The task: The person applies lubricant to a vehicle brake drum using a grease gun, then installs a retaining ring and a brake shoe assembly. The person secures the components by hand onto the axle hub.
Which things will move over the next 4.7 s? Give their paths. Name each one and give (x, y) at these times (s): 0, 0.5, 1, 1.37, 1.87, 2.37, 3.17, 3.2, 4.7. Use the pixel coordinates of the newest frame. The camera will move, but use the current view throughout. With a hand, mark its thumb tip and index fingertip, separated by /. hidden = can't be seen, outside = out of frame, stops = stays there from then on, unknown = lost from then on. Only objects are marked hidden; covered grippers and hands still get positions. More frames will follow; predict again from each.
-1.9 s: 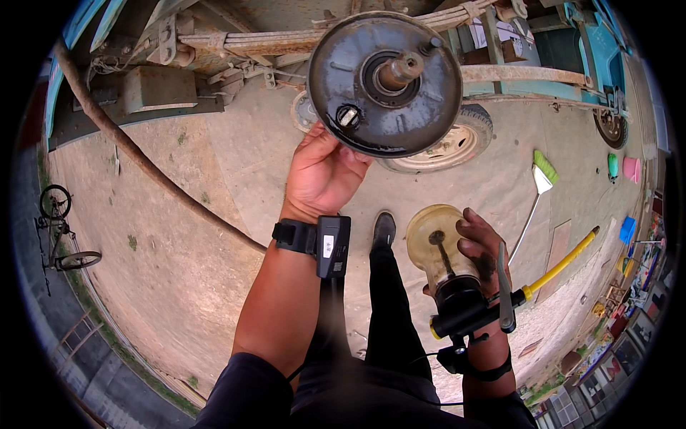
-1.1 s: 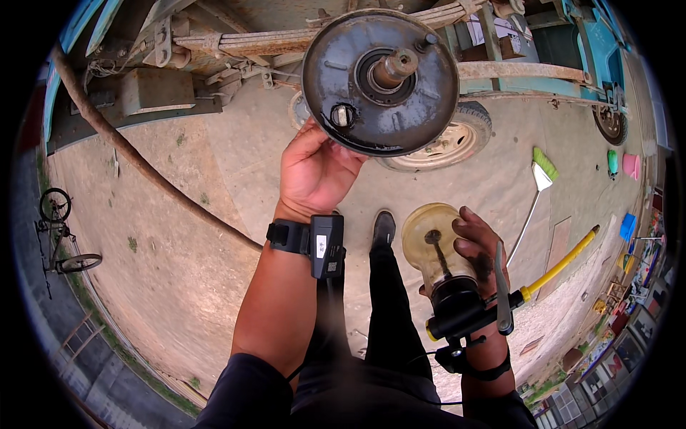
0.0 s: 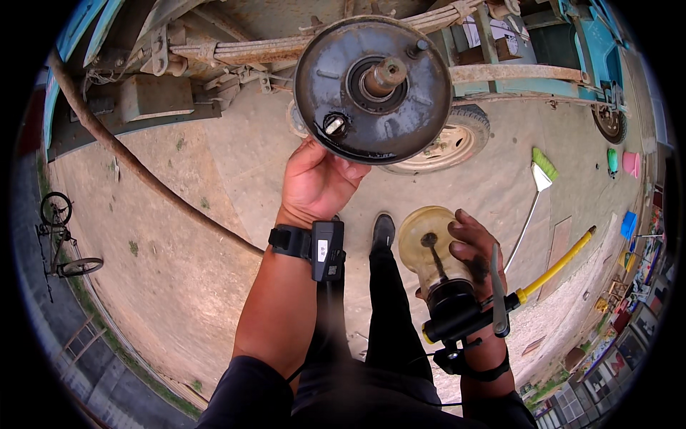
oil spray bottle with yellow nozzle: (445, 285) (445, 287) (443, 289) (446, 292) (456, 300) (467, 305) (475, 303) (475, 302) (467, 298)
small metal brake cam: (334, 125) (330, 126) (329, 125) (323, 125) (313, 120) (298, 121) hidden hidden hidden
left hand: (320, 129)/(335, 120) (310, 134)/(333, 118) (326, 120)/(344, 124) (314, 132)/(332, 115) (318, 120)/(337, 118) (301, 122)/(318, 114) (351, 99)/(348, 61) (351, 99)/(349, 61) (352, 93)/(357, 52)
right hand: (422, 296)/(452, 229) (441, 298)/(446, 233) (446, 287)/(456, 224) (457, 285)/(459, 225) (461, 297)/(469, 241) (488, 292)/(463, 274) (495, 295)/(468, 272) (498, 296)/(468, 273) (487, 289)/(463, 268)

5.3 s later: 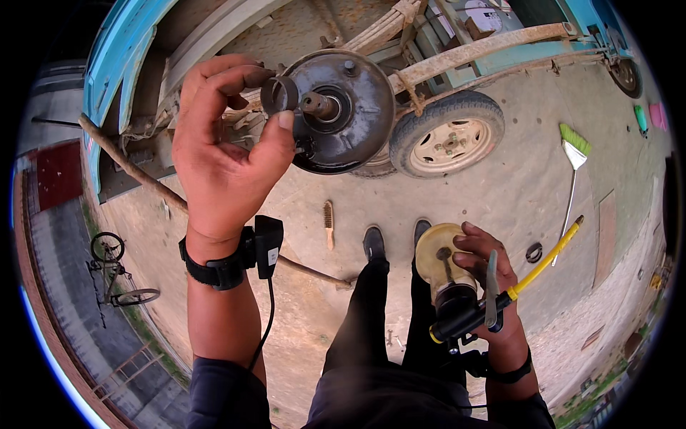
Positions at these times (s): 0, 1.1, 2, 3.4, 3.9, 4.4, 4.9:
oil spray bottle with yellow nozzle: (454, 292) (385, 262) (384, 256) (373, 234) (368, 235) (373, 244) (372, 244)
dark metal spacer ring: (280, 95) (245, 238) (253, 247) (251, 243) (251, 241) (254, 241) (259, 241)
left hand: (277, 118)/(260, 76) (252, 249)/(244, 231) (259, 258)/(250, 240) (258, 255)/(249, 238) (258, 255)/(249, 236) (260, 254)/(251, 235) (265, 253)/(255, 234)
right hand: (442, 299)/(450, 260) (368, 282)/(367, 232) (354, 274)/(379, 203) (345, 246)/(368, 198) (333, 248)/(359, 208) (353, 255)/(365, 192) (358, 254)/(358, 180)

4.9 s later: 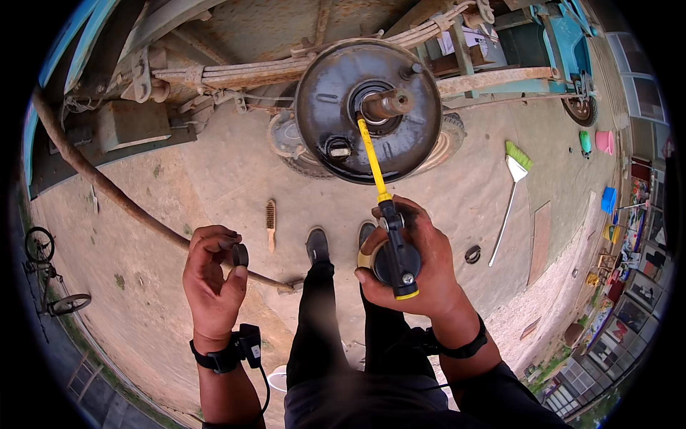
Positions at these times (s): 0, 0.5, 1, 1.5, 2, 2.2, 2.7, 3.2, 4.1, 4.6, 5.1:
oil spray bottle with yellow nozzle: (392, 258) (413, 264) (419, 257) (418, 255) (419, 261) (417, 265) (418, 266) (424, 268) (403, 261) (400, 257) (397, 253)
dark metal spacer ring: (240, 256) (247, 254) (253, 253) (254, 251) (257, 250) (259, 251) (261, 250) (262, 250) (258, 250) stops
left hand: (242, 270)/(230, 246) (249, 268)/(237, 245) (254, 267)/(244, 244) (255, 267)/(246, 242) (259, 266)/(251, 241) (260, 266)/(251, 242) (261, 264)/(251, 241) (262, 263)/(253, 242) (260, 264)/(251, 242) (258, 264)/(248, 241) (261, 260)/(246, 237)
right hand: (362, 267)/(393, 193) (380, 274)/(409, 209) (386, 264)/(420, 195) (385, 264)/(422, 192) (385, 275)/(410, 215) (385, 280)/(406, 216) (383, 283)/(406, 221) (385, 287)/(406, 235) (369, 285)/(388, 231) (364, 281)/(381, 218) (362, 264)/(394, 188)

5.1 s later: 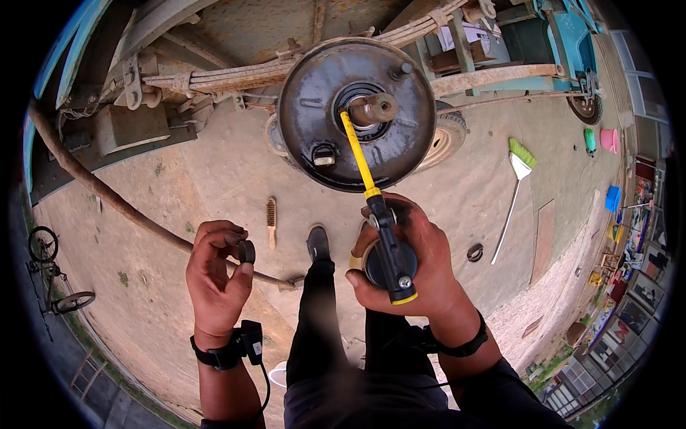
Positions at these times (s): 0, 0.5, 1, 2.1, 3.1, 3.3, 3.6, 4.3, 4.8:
oil spray bottle with yellow nozzle: (387, 261) (385, 262) (378, 264) (365, 267) (378, 259) (382, 253) (386, 253) (392, 251) (392, 250)
dark metal spacer ring: (245, 252) (244, 250) (242, 249) (245, 251) (247, 252) (252, 252) (255, 252) (259, 250) (261, 251)
right hand: (353, 269)/(383, 195) (352, 275)/(375, 200) (347, 272)/(370, 205) (335, 273)/(360, 212) (352, 264)/(372, 214) (357, 259)/(378, 209) (359, 263)/(374, 218) (366, 258)/(383, 218) (363, 265)/(377, 223)

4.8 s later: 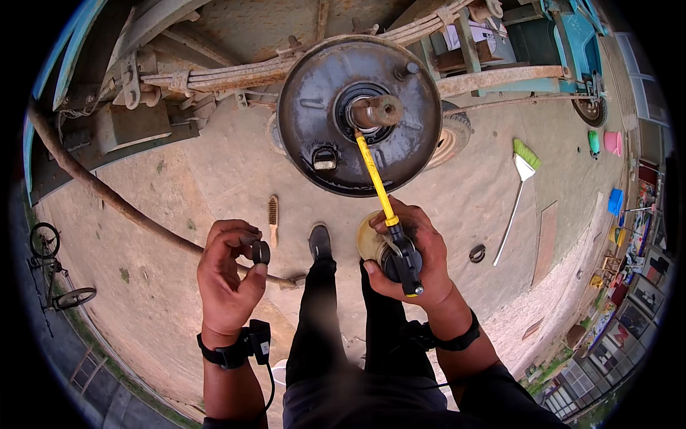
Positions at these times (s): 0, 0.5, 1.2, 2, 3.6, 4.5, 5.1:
oil spray bottle with yellow nozzle: (393, 254) (398, 255) (398, 254) (401, 253) (391, 254) (402, 273) (423, 326)
dark metal spacer ring: (260, 253) (261, 252) (261, 253) (259, 252) (262, 254) (266, 257) (359, 275)
left hand: (263, 265)/(251, 242) (265, 265)/(252, 242) (264, 266)/(253, 242) (262, 266)/(251, 243) (264, 266)/(253, 244) (266, 273)/(258, 246) (353, 294)/(353, 257)
right hand: (364, 268)/(379, 226) (369, 266)/(385, 220) (369, 267)/(387, 225) (374, 265)/(390, 223) (363, 264)/(376, 221) (371, 286)/(387, 235) (399, 339)/(415, 302)

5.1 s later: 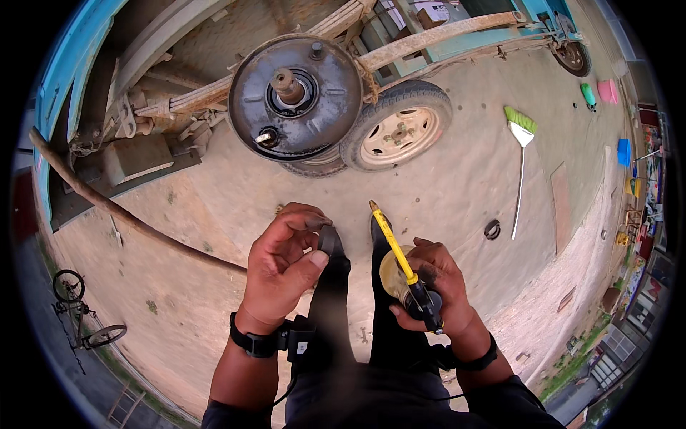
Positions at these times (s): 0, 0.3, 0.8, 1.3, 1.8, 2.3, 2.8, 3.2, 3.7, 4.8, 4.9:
oil spray bottle with yellow nozzle: (415, 293) (425, 309) (432, 323) (433, 325) (444, 308) (441, 307) (444, 301) (446, 298) (452, 295) stops
dark metal spacer ring: (327, 239) (343, 242) (339, 262) (255, 92) (270, 83) (276, 86) (281, 86) (281, 87) stops
left hand: (322, 257)/(319, 224) (329, 259)/(343, 226) (318, 271)/(339, 252) (271, 95)/(248, 56) (274, 93)/(261, 60) (286, 96)/(268, 64) (284, 94)/(272, 70) (278, 93)/(265, 74) (273, 99)/(261, 77) stops
right hand: (393, 311)/(399, 266) (405, 323)/(418, 286) (410, 334)/(431, 297) (413, 336)/(420, 302) (424, 324)/(435, 282) (419, 322)/(428, 282) (426, 318)/(435, 273) (425, 315)/(437, 269) (430, 309)/(441, 267) (431, 306)/(443, 261) (430, 305)/(443, 261)

